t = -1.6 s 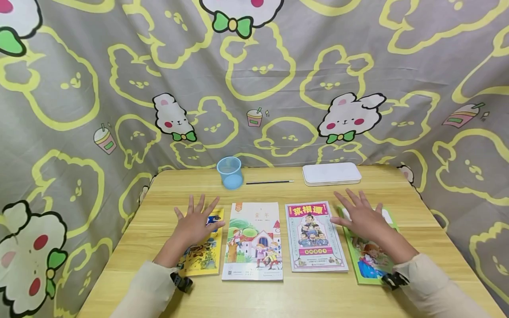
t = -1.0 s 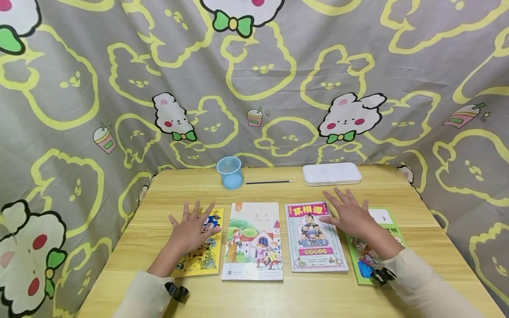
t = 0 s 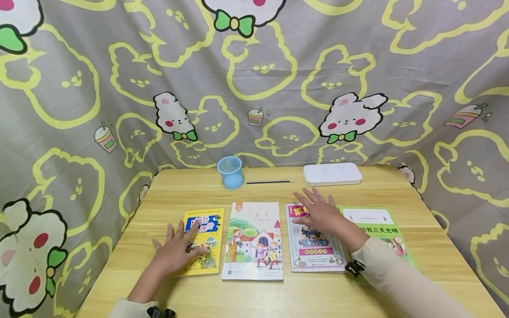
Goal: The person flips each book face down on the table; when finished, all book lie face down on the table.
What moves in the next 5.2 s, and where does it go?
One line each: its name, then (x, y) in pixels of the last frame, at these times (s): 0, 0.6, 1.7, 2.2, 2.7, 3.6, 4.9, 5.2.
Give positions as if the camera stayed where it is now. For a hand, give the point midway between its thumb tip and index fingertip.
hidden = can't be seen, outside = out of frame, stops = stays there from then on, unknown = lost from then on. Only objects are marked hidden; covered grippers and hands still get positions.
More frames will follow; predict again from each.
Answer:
left hand: (201, 235) (187, 253) (184, 260) unknown
right hand: (295, 207) (274, 208) (242, 211) (229, 213) (221, 215) stops

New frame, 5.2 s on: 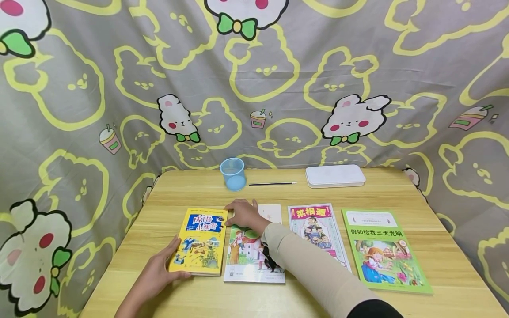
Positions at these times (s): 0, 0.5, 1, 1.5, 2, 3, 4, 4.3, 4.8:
yellow book: (200, 240) (199, 238) (198, 235) stops
left hand: (184, 257) (181, 253) (179, 247) (180, 245) (181, 244) (190, 247) (191, 250) (195, 251) (200, 254)
right hand: (223, 218) (223, 219) (223, 219) (222, 218) (219, 211) (197, 195) (198, 196) (201, 198) (209, 201)

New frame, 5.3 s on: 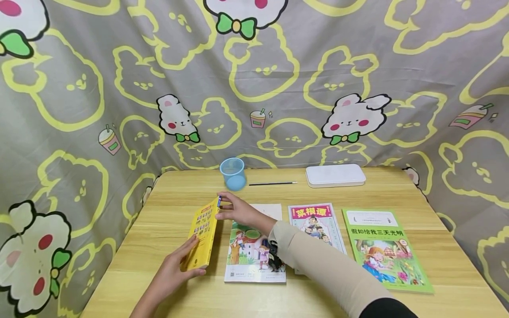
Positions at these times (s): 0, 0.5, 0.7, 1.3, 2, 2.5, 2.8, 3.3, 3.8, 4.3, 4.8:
right hand: (215, 205) (220, 209) (221, 211) (224, 214) (225, 218) (226, 216) (228, 215) (235, 215) (249, 213) (265, 211) (270, 213)

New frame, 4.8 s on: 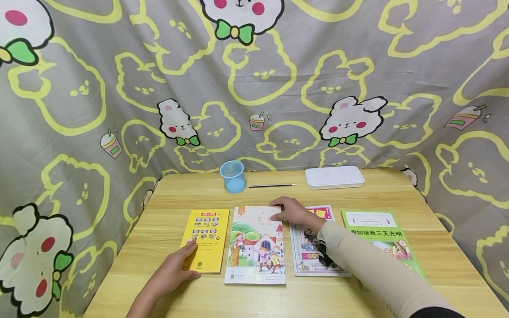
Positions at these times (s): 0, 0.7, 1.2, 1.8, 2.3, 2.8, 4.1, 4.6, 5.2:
left hand: (198, 261) (215, 254) (232, 262) (237, 269) (236, 266) (236, 261) (237, 249) stops
right hand: (270, 214) (269, 214) (269, 214) (269, 213) (269, 213) (269, 213) (270, 212) (268, 211) (251, 201)

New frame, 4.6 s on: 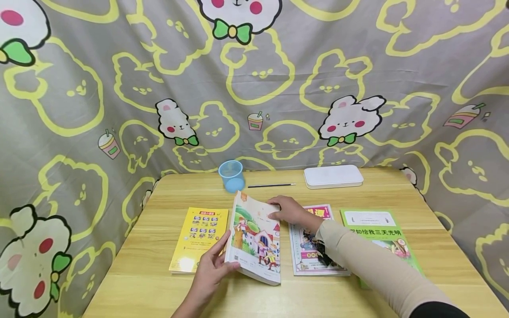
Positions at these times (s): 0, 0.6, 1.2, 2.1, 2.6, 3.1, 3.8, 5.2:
white book with castle illustration: (254, 237) (254, 236) (253, 234) (238, 233) (241, 230) (252, 231) (257, 236) (263, 240)
left hand: (235, 249) (236, 248) (238, 248) (233, 244) (245, 247) (253, 244) (269, 251) (279, 272)
right hand: (266, 211) (249, 201) (242, 191) (235, 188) (243, 187) (251, 188) (265, 195) (282, 207)

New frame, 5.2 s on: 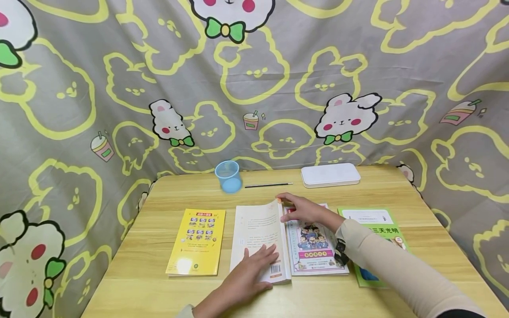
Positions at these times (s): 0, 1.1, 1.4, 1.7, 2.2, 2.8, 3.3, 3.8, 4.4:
right hand: (279, 207) (278, 214) (275, 215) (274, 215) (274, 215) (283, 214) (300, 211) (314, 211) (320, 212)

